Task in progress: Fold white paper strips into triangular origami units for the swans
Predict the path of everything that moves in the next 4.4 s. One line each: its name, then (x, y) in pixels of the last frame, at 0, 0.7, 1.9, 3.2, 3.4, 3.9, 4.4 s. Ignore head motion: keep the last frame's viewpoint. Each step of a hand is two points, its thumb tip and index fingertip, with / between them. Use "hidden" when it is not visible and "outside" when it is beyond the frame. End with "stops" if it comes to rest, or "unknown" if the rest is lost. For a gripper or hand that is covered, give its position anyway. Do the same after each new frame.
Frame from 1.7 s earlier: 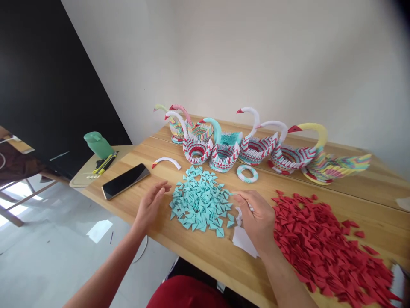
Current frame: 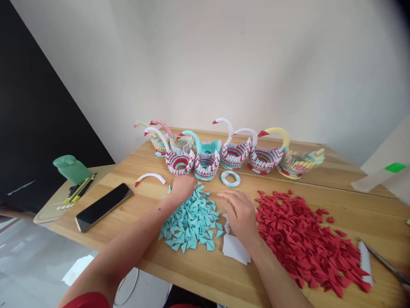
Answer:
teal folded paper triangle: hidden (210, 206) (206, 209) (237, 207) (237, 207) (233, 209) (233, 211)
left hand: (196, 183)/(194, 184) (207, 205)/(210, 205) (203, 208)/(204, 214) (240, 205)/(240, 214) (239, 208)/(238, 214) (235, 205)/(230, 211) (234, 208)/(229, 209)
right hand: (231, 200)/(217, 196) (213, 206)/(213, 205) (208, 213)/(203, 207) (248, 207)/(240, 205) (244, 206)/(238, 207) (237, 210)/(235, 210) (235, 212)/(234, 212)

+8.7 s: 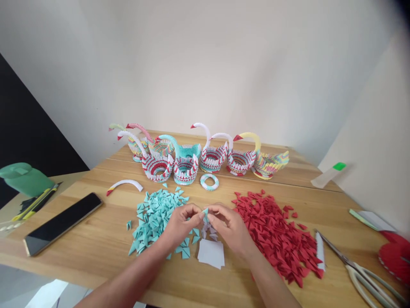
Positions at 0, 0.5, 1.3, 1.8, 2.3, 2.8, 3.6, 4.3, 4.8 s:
left hand: (207, 212)/(201, 221) (206, 213)/(202, 213) (209, 221)/(208, 200) (206, 215)/(206, 200) (203, 213)/(205, 212) (202, 215)/(207, 215) (203, 209)/(200, 210) (206, 213)/(202, 213) (202, 213)/(205, 211)

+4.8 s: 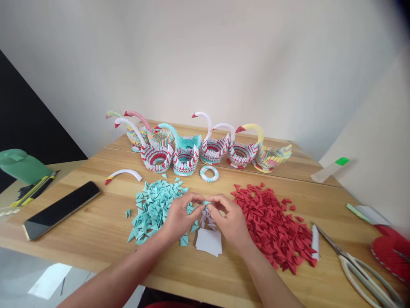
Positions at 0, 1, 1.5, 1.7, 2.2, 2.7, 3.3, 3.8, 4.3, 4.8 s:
left hand: (202, 206)/(204, 203) (202, 204)/(203, 207) (201, 204)/(203, 207) (202, 204)/(203, 207) (204, 209)/(208, 206) (202, 209)/(210, 201) (200, 204)/(203, 193) (201, 208)/(206, 197) (204, 206)/(211, 203) (203, 203)/(206, 209)

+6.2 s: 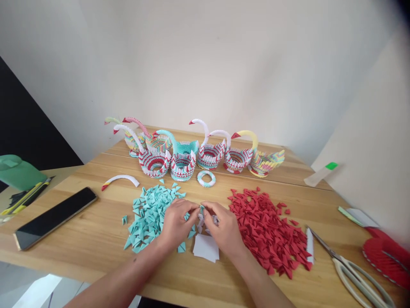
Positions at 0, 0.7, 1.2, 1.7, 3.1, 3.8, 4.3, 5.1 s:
right hand: (206, 211)/(199, 206) (203, 210)/(202, 209) (203, 209)/(201, 208) (203, 211)/(199, 209) (207, 207)/(203, 205) (206, 208)/(202, 208) (209, 209)/(199, 206) (205, 213)/(204, 216)

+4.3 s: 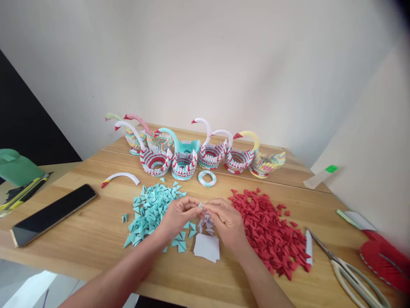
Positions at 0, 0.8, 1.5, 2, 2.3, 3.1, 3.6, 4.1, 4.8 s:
teal folded paper triangle: (200, 206) (204, 212) (207, 210) (207, 210) hidden hidden hidden (193, 268) (168, 272)
left hand: (205, 208)/(202, 206) (203, 213)/(201, 220) (205, 214)/(205, 216) (205, 213)/(204, 220) (207, 217)/(206, 226) (196, 206)/(195, 212) (138, 207)/(139, 213) (122, 217)/(121, 216) (120, 222)/(128, 214)
right hand: (211, 210)/(201, 206) (207, 213)/(206, 216) (213, 210)/(210, 215) (213, 212)/(209, 212) (212, 215)/(212, 224) (208, 212)/(206, 215) (217, 208)/(210, 208) (205, 268)/(189, 261) (181, 268)/(165, 266)

